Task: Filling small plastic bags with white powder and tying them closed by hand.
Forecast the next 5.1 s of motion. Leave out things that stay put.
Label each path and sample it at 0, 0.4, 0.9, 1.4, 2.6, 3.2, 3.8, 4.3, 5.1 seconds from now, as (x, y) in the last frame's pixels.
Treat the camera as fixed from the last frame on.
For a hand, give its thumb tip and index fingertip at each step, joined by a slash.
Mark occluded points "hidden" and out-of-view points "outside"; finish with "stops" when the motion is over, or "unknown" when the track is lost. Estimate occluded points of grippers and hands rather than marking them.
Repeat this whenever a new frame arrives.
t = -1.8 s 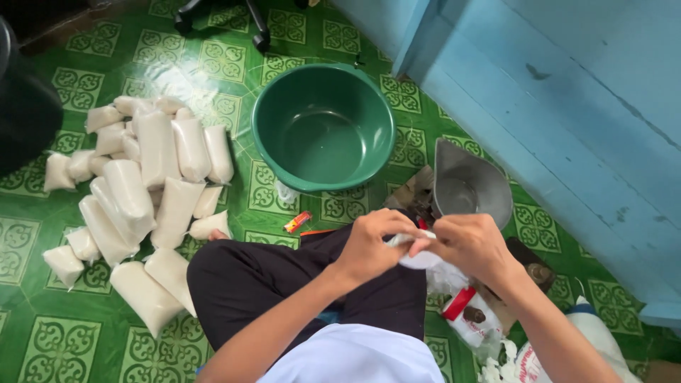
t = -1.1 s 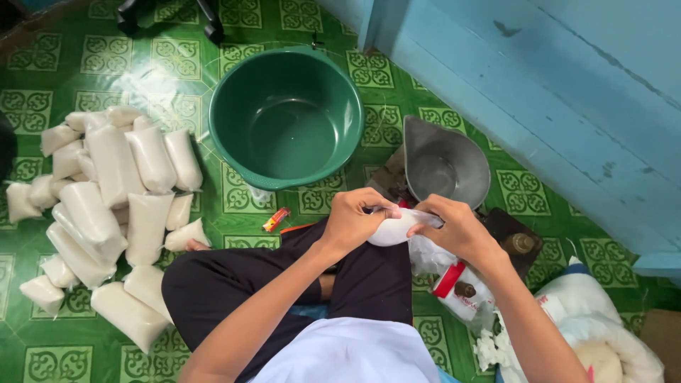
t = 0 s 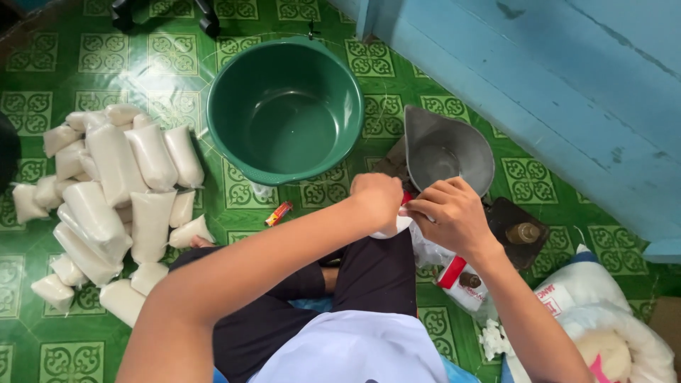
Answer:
small plastic bag of white powder: (394, 223) (393, 225) (403, 227) (391, 231) (392, 229) (407, 231) stops
left hand: (391, 230)/(386, 203) (370, 230)/(369, 213) (381, 217)/(382, 215) (386, 219)/(381, 219) (396, 216)/(387, 210) (393, 224)/(392, 219) (391, 225)/(390, 225) (388, 223)/(388, 224) (389, 224)/(379, 236)
right hand: (408, 201)/(412, 211) (407, 210)/(413, 211) (418, 246)/(421, 181) (403, 225)/(409, 214) (406, 216)/(418, 217) (426, 221)/(429, 222) (419, 227)/(430, 231) (422, 229)/(428, 228) (429, 233)/(434, 231)

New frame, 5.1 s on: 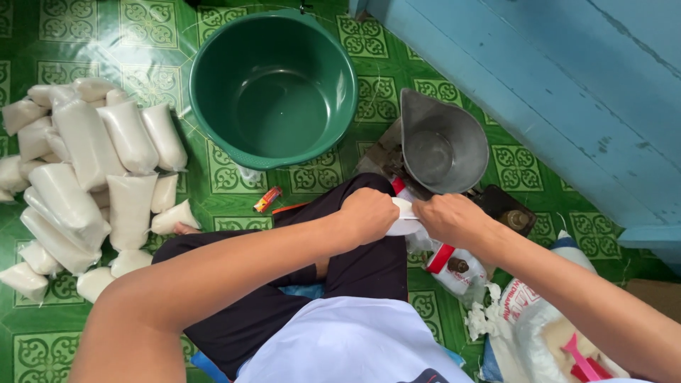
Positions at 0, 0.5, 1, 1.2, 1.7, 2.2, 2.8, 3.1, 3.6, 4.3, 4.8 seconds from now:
small plastic bag of white powder: (402, 218) (402, 221) (395, 236) (393, 243) (393, 245) (394, 246) (396, 237) (403, 229) (405, 229) (405, 223) (468, 216)
left hand: (384, 211)/(375, 223) (380, 221)/(376, 230) (400, 228)/(381, 242) (402, 228)/(382, 251) (399, 228)/(388, 259) (389, 250)/(391, 256) (398, 236)/(399, 240) (404, 232)/(403, 249) (405, 234)/(409, 253) (437, 202)/(423, 205) (425, 256)/(443, 307)
right hand: (424, 220)/(429, 218) (434, 224)/(435, 232) (403, 237)/(438, 245) (402, 225)/(435, 249) (404, 237)/(420, 243) (408, 250)/(421, 249) (417, 241)/(422, 244) (414, 242)/(420, 250) (418, 241)/(421, 254) (441, 226)/(447, 232) (452, 237)/(457, 242)

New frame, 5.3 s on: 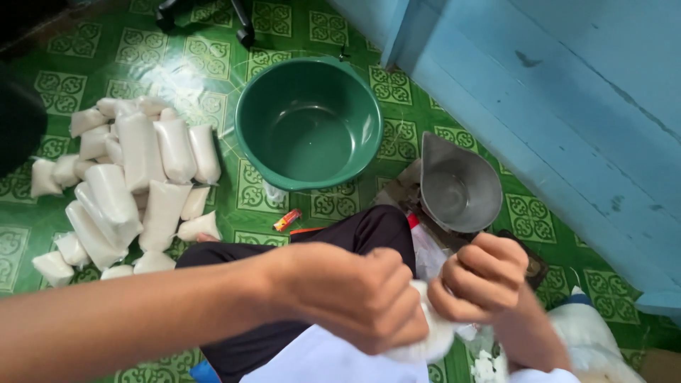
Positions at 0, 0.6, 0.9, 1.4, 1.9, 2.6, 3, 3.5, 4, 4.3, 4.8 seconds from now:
small plastic bag of white powder: (428, 330) (387, 261) (396, 262) (397, 274) (418, 251) (406, 230) (463, 233) (433, 322) (402, 220) (411, 234) (404, 240)
left hand: (414, 300)/(390, 307) (378, 231)/(379, 237) (400, 241)/(397, 242) (416, 251)/(408, 253) (410, 241)/(394, 256) (428, 217)/(414, 221) (429, 271)/(431, 278) (397, 283)/(389, 292) (400, 223)/(383, 228) (412, 228)/(396, 232) (411, 235)/(389, 242)
right hand: (441, 270)/(436, 279) (439, 238)/(439, 249) (436, 255)/(440, 263) (428, 260)/(441, 271) (427, 249)/(437, 259) (432, 232)/(440, 240) (418, 258)/(424, 272) (420, 253)/(438, 266) (428, 217)/(433, 227) (423, 232)/(436, 250) (413, 239)/(414, 254)

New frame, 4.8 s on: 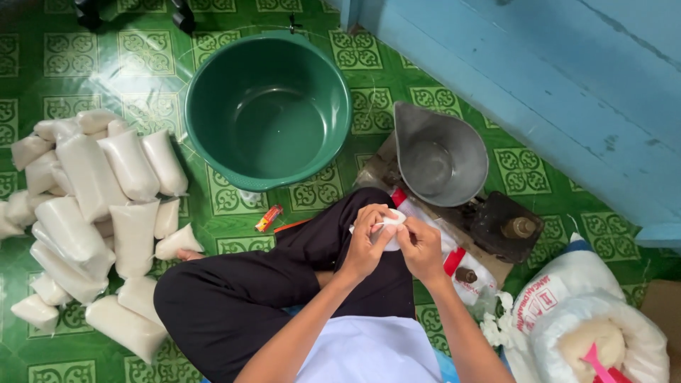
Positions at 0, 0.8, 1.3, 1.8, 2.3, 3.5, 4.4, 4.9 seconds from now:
left hand: (396, 225)/(374, 237) (387, 212)/(382, 232) (389, 228)/(387, 236) (385, 224)/(388, 217) (385, 224)/(380, 227) (393, 221)/(387, 218) (380, 211)/(375, 221) (396, 235)/(381, 226)
right hand: (400, 226)/(403, 241) (405, 222)/(408, 239) (398, 229)/(393, 236) (396, 227)/(387, 225) (393, 218)/(396, 214) (398, 223)/(399, 228) (393, 228)/(402, 234) (407, 231)/(407, 231)

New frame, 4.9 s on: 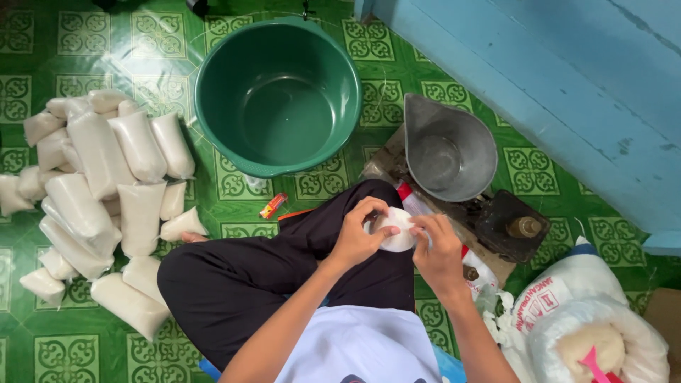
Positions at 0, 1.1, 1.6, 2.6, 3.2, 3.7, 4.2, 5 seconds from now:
left hand: (401, 228)/(386, 219) (380, 204)/(377, 217) (399, 216)/(385, 226) (401, 235)/(396, 218) (399, 216)/(393, 232) (381, 214)/(383, 220) (387, 212)/(391, 221) (394, 216)/(396, 229)
right hand: (412, 225)/(413, 225) (407, 227)/(409, 234) (414, 229)/(413, 237) (412, 227)/(409, 232) (408, 233)/(408, 232) (403, 226)/(402, 235) (413, 226)/(412, 235) (429, 207)/(422, 217)

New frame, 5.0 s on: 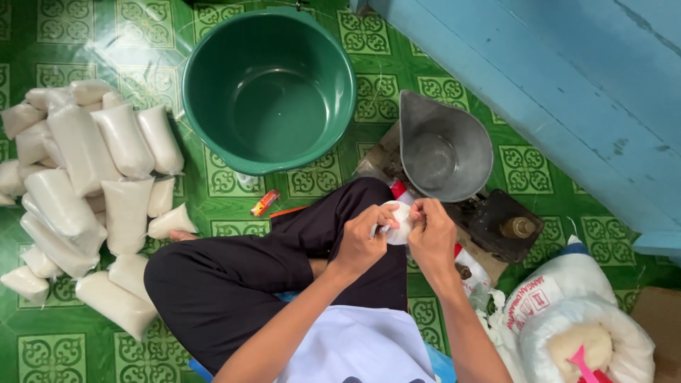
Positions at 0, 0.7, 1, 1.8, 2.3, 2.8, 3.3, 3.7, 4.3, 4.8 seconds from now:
small plastic bag of white powder: (396, 222) (400, 225) (404, 232) (413, 233) (411, 230) (405, 224) (409, 224) (402, 226) stops
left hand: (386, 218)/(387, 232) (386, 209)/(390, 221) (405, 216)/(400, 227) (424, 226)/(420, 223) (424, 223)/(421, 216) (408, 210)/(403, 181) (414, 216)/(411, 195) (412, 217)/(411, 213) (398, 213)/(386, 217) (406, 221)/(397, 220)
right hand: (421, 208)/(414, 219) (419, 223)/(416, 230) (416, 227)/(418, 235) (426, 222)/(431, 210) (417, 217)/(414, 216) (415, 210)/(412, 217) (418, 218)/(420, 225) (413, 215)/(414, 227) (421, 221)/(423, 227) (414, 223)/(417, 226)

